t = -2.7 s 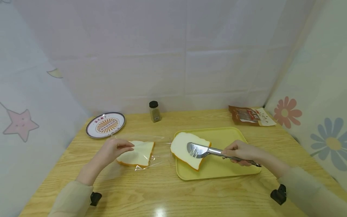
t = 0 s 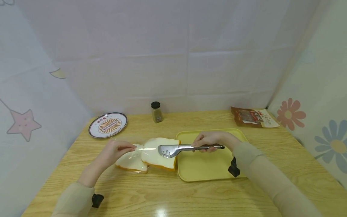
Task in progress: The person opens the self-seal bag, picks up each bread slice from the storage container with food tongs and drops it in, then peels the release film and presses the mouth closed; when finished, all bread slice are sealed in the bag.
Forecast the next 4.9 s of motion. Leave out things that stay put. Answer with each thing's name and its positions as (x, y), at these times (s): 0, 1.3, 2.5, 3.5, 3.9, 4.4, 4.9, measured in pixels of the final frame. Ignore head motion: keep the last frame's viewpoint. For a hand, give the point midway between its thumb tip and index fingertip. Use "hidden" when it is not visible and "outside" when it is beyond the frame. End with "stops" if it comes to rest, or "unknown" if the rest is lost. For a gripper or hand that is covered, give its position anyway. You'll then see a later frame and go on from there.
metal food tongs: (190, 148) (179, 148) (175, 150) (169, 151) (167, 151) (166, 152) (171, 148)
white bread slice with orange crust: (160, 154) (151, 153) (146, 155) (141, 157) (139, 158) (137, 157) (139, 154)
right hand: (189, 150) (178, 150) (173, 152) (167, 153) (166, 153) (164, 153) (170, 149)

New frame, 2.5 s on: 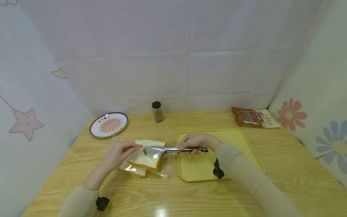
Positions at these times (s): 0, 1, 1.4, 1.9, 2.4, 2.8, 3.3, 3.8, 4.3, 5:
metal food tongs: (175, 150) (170, 151) (168, 151) (167, 152) (172, 147) (180, 147) (194, 145) (215, 142) (248, 144) (275, 149)
white bread slice with orange crust: (147, 154) (142, 156) (139, 157) (138, 157) (140, 153) (143, 153) stops
clear self-seal plastic bag: (139, 160) (139, 160) (138, 161) (137, 161) (140, 156) (142, 155) stops
right hand: (174, 152) (168, 153) (166, 152) (165, 153) (170, 149) (178, 148) (191, 147) (213, 145) (247, 149) (273, 150)

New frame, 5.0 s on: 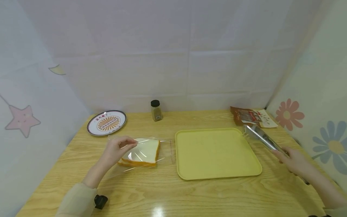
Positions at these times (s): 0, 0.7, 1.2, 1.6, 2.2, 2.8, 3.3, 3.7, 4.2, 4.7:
metal food tongs: (273, 148) (280, 152) (281, 155) stops
right hand: (271, 150) (278, 155) (277, 157) unknown

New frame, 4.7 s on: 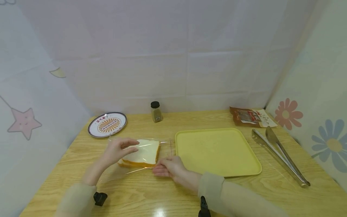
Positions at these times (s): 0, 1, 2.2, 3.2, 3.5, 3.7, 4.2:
white bread slice with orange crust: (142, 152) (142, 152) (145, 141) (150, 134) (147, 144) (148, 148) (149, 153)
white bread slice with orange crust: (138, 166) (138, 166) hidden hidden hidden hidden (150, 140)
clear self-seal plastic bag: (143, 154) (145, 155) (147, 139) (150, 124) (148, 134) (147, 138) (149, 141)
left hand: (134, 145) (157, 142) (130, 114) (113, 107) (108, 119) (108, 123) (110, 128)
right hand: (152, 163) (153, 167) (167, 131) (171, 104) (169, 111) (169, 114) (171, 121)

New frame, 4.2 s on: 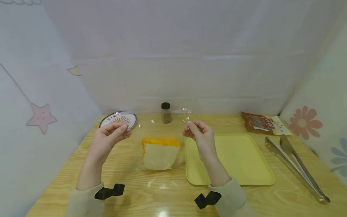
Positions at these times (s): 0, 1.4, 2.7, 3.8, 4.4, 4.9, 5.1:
white bread slice with orange crust: (161, 142) (162, 143) (163, 144) (160, 147) (161, 148) (162, 148) (162, 150)
clear self-seal plastic bag: (160, 142) (161, 143) (162, 144) (161, 149) stops
left hand: (122, 128) (125, 123) (125, 122) (126, 122) (127, 122) stops
right hand: (182, 123) (185, 125) (187, 120) (131, 119) stops

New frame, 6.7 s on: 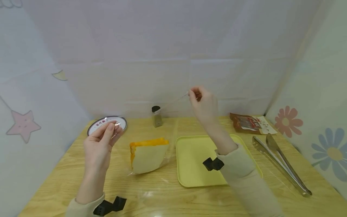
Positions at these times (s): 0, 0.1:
thin clear release film strip: (172, 103) (180, 101)

